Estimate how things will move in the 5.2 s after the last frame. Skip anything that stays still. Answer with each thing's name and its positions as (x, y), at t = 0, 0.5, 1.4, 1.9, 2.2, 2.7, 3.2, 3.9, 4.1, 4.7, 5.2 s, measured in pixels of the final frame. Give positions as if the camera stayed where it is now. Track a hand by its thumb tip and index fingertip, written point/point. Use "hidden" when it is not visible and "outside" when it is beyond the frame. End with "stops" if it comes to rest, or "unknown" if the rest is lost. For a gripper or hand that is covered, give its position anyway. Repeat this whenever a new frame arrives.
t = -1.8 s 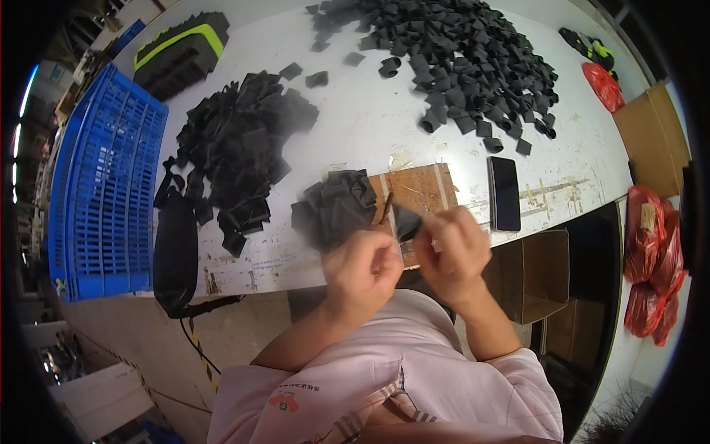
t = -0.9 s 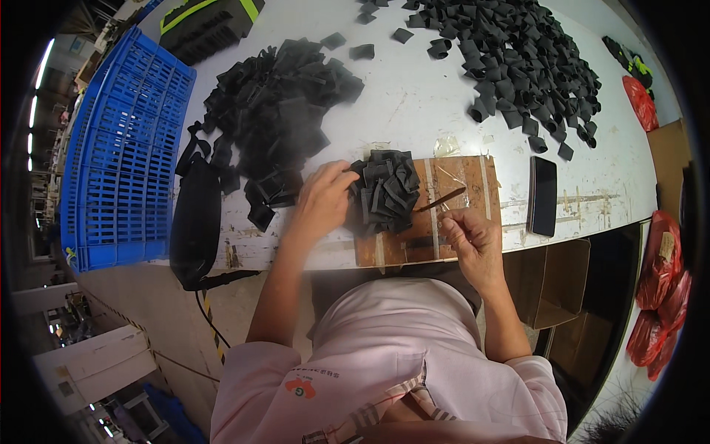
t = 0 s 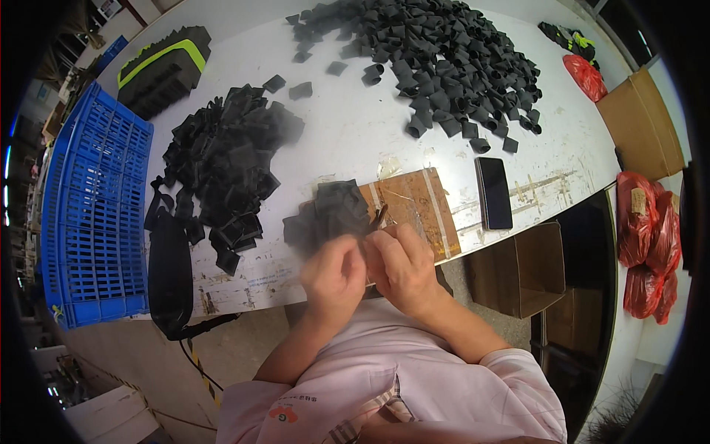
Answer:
black fabric sleeve: (365, 244) (370, 239) (379, 241) (386, 232) (379, 222) (389, 222) (367, 217) (455, 113) hidden hidden hidden
black fabric sleeve: hidden hidden hidden hidden hidden hidden hidden hidden (298, 226) (324, 248) (347, 247)
left hand: (353, 245)/(355, 244) (354, 235)/(346, 227) (365, 242)/(360, 221) (358, 220)/(356, 199) (355, 217)/(358, 199) (387, 217)/(390, 203) (338, 215)/(343, 210) (303, 212)/(302, 206) (284, 227)/(279, 217) (305, 243)/(307, 243) (329, 243)/(334, 244)
right hand: (372, 249)/(372, 238) (387, 235)/(389, 225) (389, 233)/(389, 231) (408, 206)/(402, 232) (388, 197)/(391, 220) (394, 231)/(401, 199) (381, 222)/(391, 214) (459, 134)/(444, 155) (425, 190)/(408, 205) (323, 269)/(333, 252) (359, 260)/(366, 259)

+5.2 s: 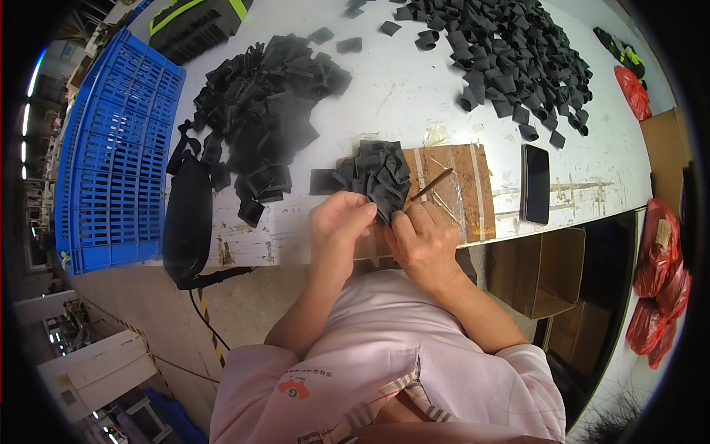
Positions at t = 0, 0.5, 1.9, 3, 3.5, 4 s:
black fabric sleeve: (384, 212) (396, 216) (448, 186) (417, 169) (524, 57) hidden
black fabric sleeve: (323, 181) (323, 181) (323, 181) (323, 181) (343, 199) (367, 219)
left hand: (367, 205)/(371, 207) (392, 222)/(391, 218) (430, 180)/(445, 168) (412, 176)/(418, 158) (323, 170)/(318, 160) (356, 217)/(369, 216)
right hand: (395, 228)/(404, 228) (403, 223)/(407, 208) (427, 212)/(452, 166) (427, 184)/(440, 184) (522, 118)/(496, 124) (377, 224)/(383, 212)

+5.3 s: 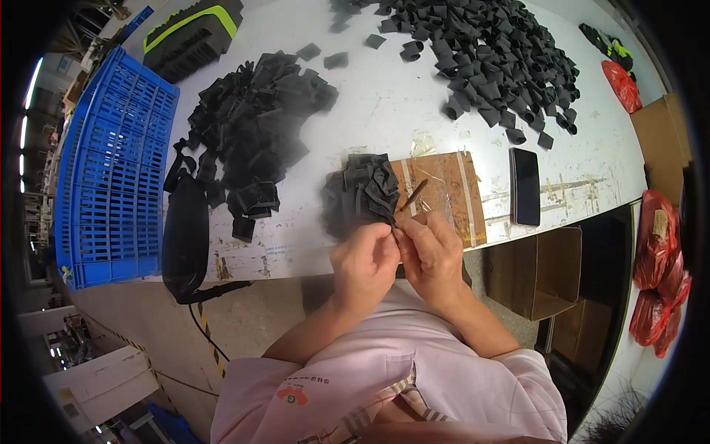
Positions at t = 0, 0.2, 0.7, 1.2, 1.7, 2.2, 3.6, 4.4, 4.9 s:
black fabric sleeve: (394, 226) (393, 229) (408, 216) (412, 195) (396, 187) (390, 194) (515, 150) stops
left hand: (385, 234)/(387, 233) (380, 225)/(377, 220) (388, 210)/(390, 191) (390, 174)/(379, 141) (363, 176)/(375, 173) (366, 182)/(375, 176) (374, 175)/(370, 170) (365, 174)/(361, 169) (392, 223)/(390, 208)
right hand: (396, 241)/(403, 225) (404, 230)/(404, 217) (427, 209)/(424, 229) (426, 177)/(427, 177) (415, 200)/(428, 183) (412, 198)/(425, 197) (414, 231)/(414, 239) (416, 226)/(416, 244) (422, 211)/(415, 219)

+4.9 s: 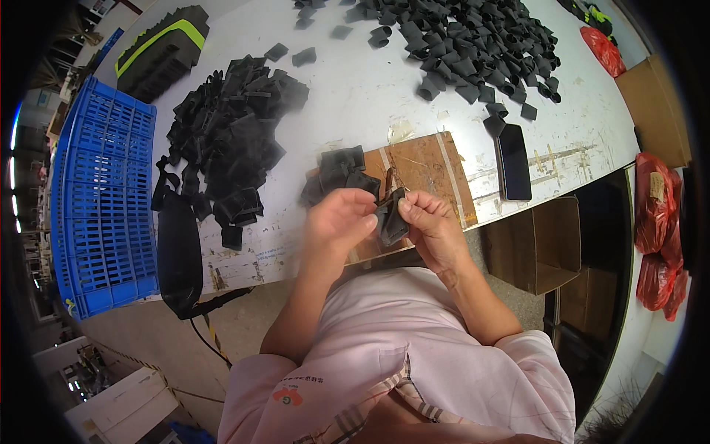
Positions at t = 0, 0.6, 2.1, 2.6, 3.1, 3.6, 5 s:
black fabric sleeve: (392, 218) (390, 221) (404, 207) (403, 232) (389, 187) (390, 179) (359, 178)
left hand: (374, 215)/(371, 200) (374, 212)/(374, 204) (362, 193)/(367, 179) (356, 217)/(375, 197) (364, 171)/(369, 153) (360, 168)/(368, 144) (323, 167)/(335, 159)
right hand: (404, 199)/(397, 208) (399, 207)/(395, 219) (416, 185)/(417, 212) (431, 198)/(418, 228) (403, 155)/(406, 184) (402, 154)/(403, 180) (383, 196)/(396, 165)

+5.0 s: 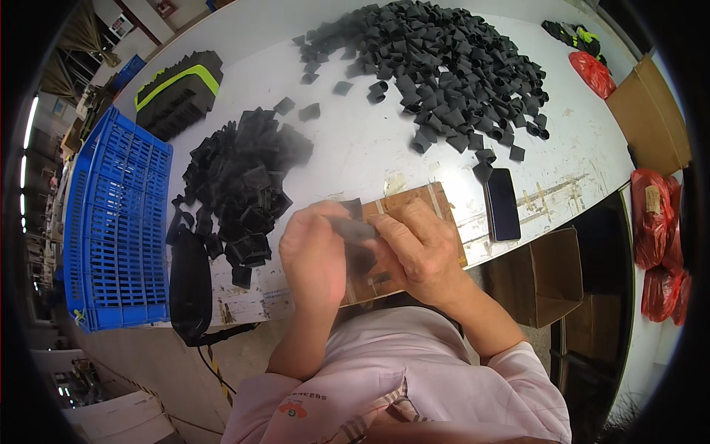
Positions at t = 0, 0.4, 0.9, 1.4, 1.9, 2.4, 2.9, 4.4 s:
black fabric sleeve: (354, 230) (358, 235) (360, 230) (367, 221) (373, 132) (402, 129) stops
black fabric sleeve: hidden hidden hidden hidden hidden (362, 241) (371, 263) (379, 239)
left hand: (320, 223)/(331, 216) (332, 231)/(338, 227) (351, 232)/(357, 221) (347, 219)/(355, 229) (356, 239)/(360, 220) (356, 236)/(352, 232) (363, 269)/(364, 263) (371, 234)/(376, 221)
right hand: (370, 246)/(380, 220) (380, 245)/(382, 230) (379, 235)/(383, 226) (383, 235)/(384, 229) (393, 168)/(389, 178) (405, 243)/(406, 250) (372, 276)/(378, 259) (371, 257)/(386, 222)

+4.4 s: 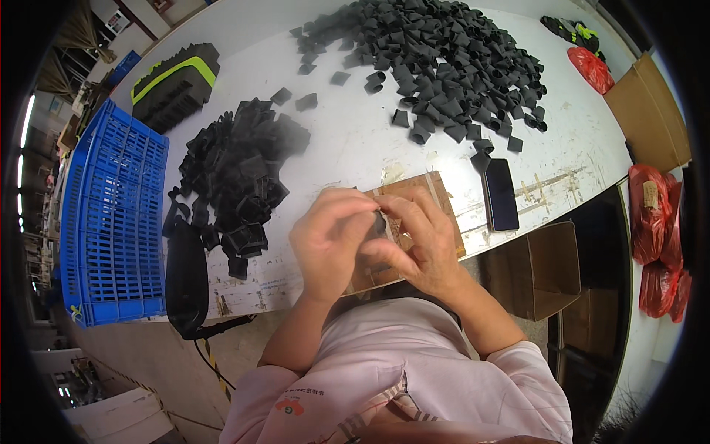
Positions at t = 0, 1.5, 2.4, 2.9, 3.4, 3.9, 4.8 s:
black fabric sleeve: (376, 224) (381, 231) (416, 120) hidden hidden hidden hidden
black fabric sleeve: hidden hidden hidden hidden (373, 252) (374, 257) (362, 235)
left hand: (368, 219)/(374, 205) (371, 254)/(366, 241) (364, 250)/(363, 247) (363, 247)/(364, 243) (353, 258)/(349, 249) (372, 260)/(368, 255) (359, 251)/(356, 249)
right hand: (369, 243)/(383, 207) (399, 233)/(395, 253) (442, 118)/(443, 112) (404, 245)/(403, 245) (378, 260)/(386, 258) (371, 276)/(378, 250) (375, 254)/(371, 242)

